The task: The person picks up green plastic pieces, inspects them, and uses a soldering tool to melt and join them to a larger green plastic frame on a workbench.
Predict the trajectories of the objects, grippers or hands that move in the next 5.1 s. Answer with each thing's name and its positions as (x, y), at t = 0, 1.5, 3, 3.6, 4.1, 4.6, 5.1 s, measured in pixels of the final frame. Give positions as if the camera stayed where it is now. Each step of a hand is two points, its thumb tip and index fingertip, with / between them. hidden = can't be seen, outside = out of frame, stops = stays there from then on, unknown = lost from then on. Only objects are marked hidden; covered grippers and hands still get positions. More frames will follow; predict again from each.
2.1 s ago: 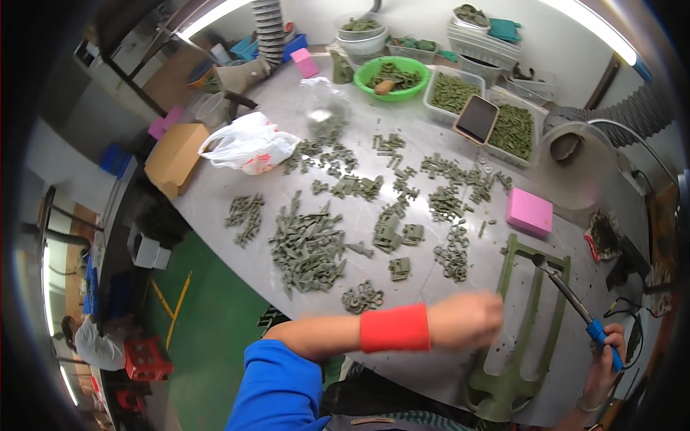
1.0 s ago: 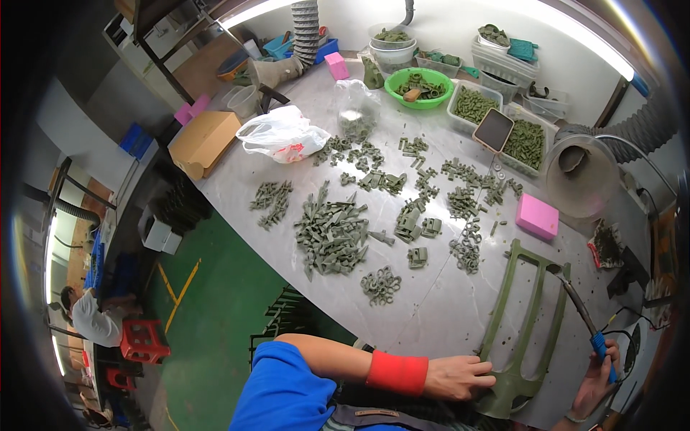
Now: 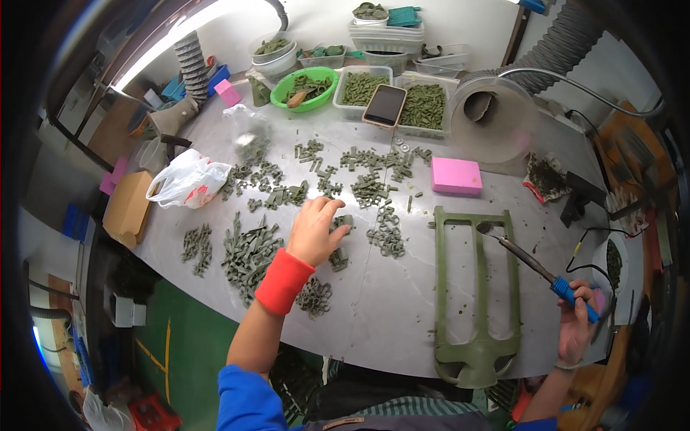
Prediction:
blue-handled soldering iron: (551, 279) (546, 272) (508, 260) (508, 260) (527, 274) (598, 273) (611, 254)
small green plastic piece: hidden (427, 211) (457, 219) (457, 220) (457, 217) (469, 222) (469, 222)
left hand: (344, 225)/(341, 205) (412, 219)/(413, 206) (433, 218)/(437, 213) (434, 220)/(437, 215) (436, 218)/(439, 213) (439, 382)/(458, 346) (509, 277)/(512, 269)
right hand: (579, 301)/(577, 295) (582, 293)/(572, 283) (547, 269)/(533, 268) (546, 270)/(532, 267) (567, 281)/(553, 281) (623, 297)/(615, 291) (632, 279)/(623, 273)

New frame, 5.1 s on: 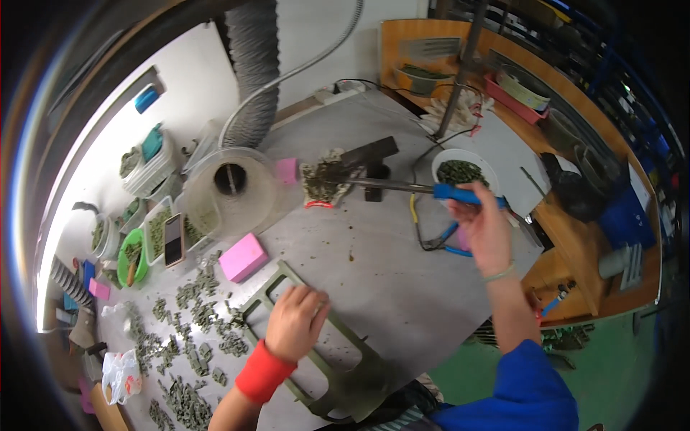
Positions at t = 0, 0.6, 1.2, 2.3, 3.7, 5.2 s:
blue-handled soldering iron: (430, 190) (392, 161) (428, 171) (442, 181) (335, 227) (314, 199)
blue-handled cutting pliers: (440, 242) (433, 241) (416, 291) (461, 263) stops
soiled work glove with red cuff: (327, 179) (327, 179) (327, 179) (325, 180) (334, 222) (334, 222)
thin metal scraper blade: hidden hidden hidden hidden (498, 227) (387, 226)
left hand: (327, 309)/(324, 301) (448, 273)/(450, 261) (419, 323)/(428, 313) (327, 214)/(329, 208) (362, 224)/(359, 218) (294, 170)/(296, 180)
right hand: (481, 186)/(464, 189) (447, 151)/(431, 157) (474, 155)/(461, 161) (491, 182)/(478, 183) (489, 253)/(489, 251) (392, 243)/(392, 242)

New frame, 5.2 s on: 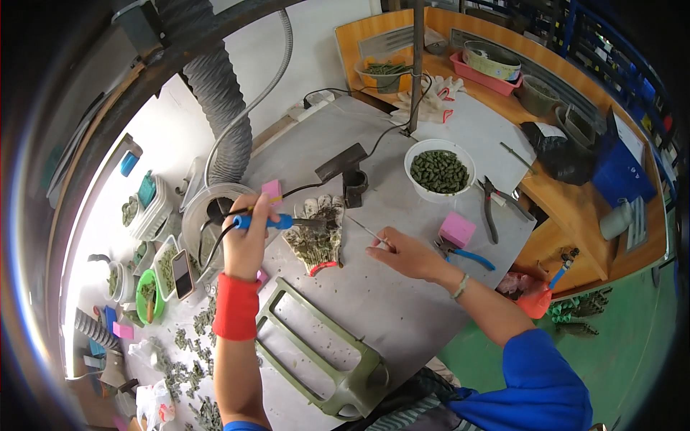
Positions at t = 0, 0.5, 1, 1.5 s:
blue-handled soldering iron: (291, 222) (276, 233) (274, 225) (268, 226)
thin metal scraper blade: (369, 232) (337, 227) stops
left hand: (268, 200)/(272, 208) (234, 223)/(239, 228) (234, 212)/(234, 220) (231, 216)/(230, 224)
right hand: (375, 247)/(377, 245) (351, 238)/(352, 241) (347, 236)/(351, 241) (347, 236)/(350, 248)

